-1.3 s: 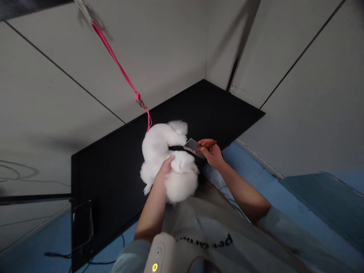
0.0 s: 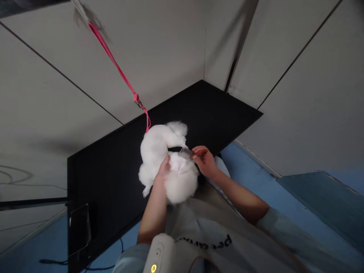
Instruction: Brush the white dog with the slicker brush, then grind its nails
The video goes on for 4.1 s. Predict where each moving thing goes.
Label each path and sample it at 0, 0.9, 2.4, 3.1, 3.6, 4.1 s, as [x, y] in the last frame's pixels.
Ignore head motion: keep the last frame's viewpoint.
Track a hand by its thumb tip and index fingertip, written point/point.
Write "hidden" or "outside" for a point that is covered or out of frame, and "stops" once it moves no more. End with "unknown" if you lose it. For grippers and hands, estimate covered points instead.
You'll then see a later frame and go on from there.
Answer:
slicker brush with orange-brown handle: [192, 155] [197, 152] [202, 167] [204, 172] [211, 167] [212, 159]
left hand: [170, 156]/[181, 159] [170, 155]/[182, 159] [176, 172]/[177, 173] [192, 172]/[189, 162] [181, 180]/[179, 186] unknown
right hand: [194, 155]/[195, 152] [198, 156]/[198, 154] [204, 165]/[205, 164] [209, 167]/[209, 167] [214, 164]/[214, 165] [213, 157]/[212, 158]

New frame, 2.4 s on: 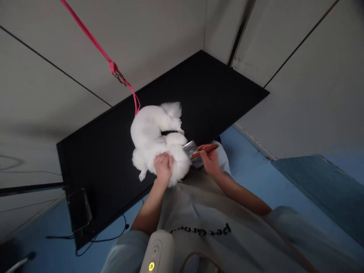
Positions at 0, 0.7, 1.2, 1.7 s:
slicker brush with orange-brown handle: [197, 152] [199, 157] [207, 152] [209, 144]
left hand: [170, 157]/[171, 158] [187, 157]/[184, 147] [176, 164]/[173, 171] unknown
right hand: [200, 150]/[200, 149] [205, 152]/[205, 152] [211, 149]/[210, 149] [210, 141]/[209, 142]

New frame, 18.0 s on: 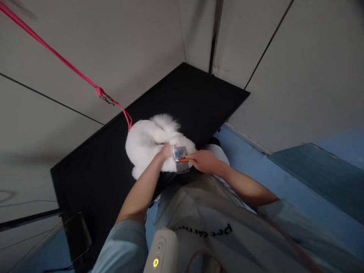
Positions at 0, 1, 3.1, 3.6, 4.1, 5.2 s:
slicker brush with orange-brown handle: hidden [212, 157] [206, 182] [194, 170] [205, 167] [175, 150]
fluffy white dog: hidden [155, 147] [158, 152] hidden hidden [149, 158]

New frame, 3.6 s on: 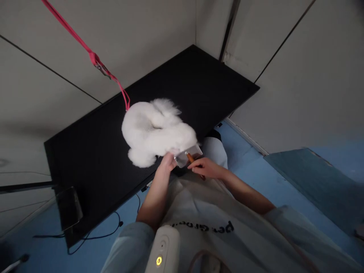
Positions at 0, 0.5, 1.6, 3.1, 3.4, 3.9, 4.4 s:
slicker brush with orange-brown handle: [191, 159] [203, 157] [174, 136] [177, 132] [181, 134] [175, 156] [192, 137]
right hand: [197, 175]/[190, 176] [202, 167]/[199, 163] [173, 136]/[176, 135] [176, 132]/[178, 132] [184, 132]/[186, 132] [183, 145]/[186, 145] [194, 141]/[195, 141]

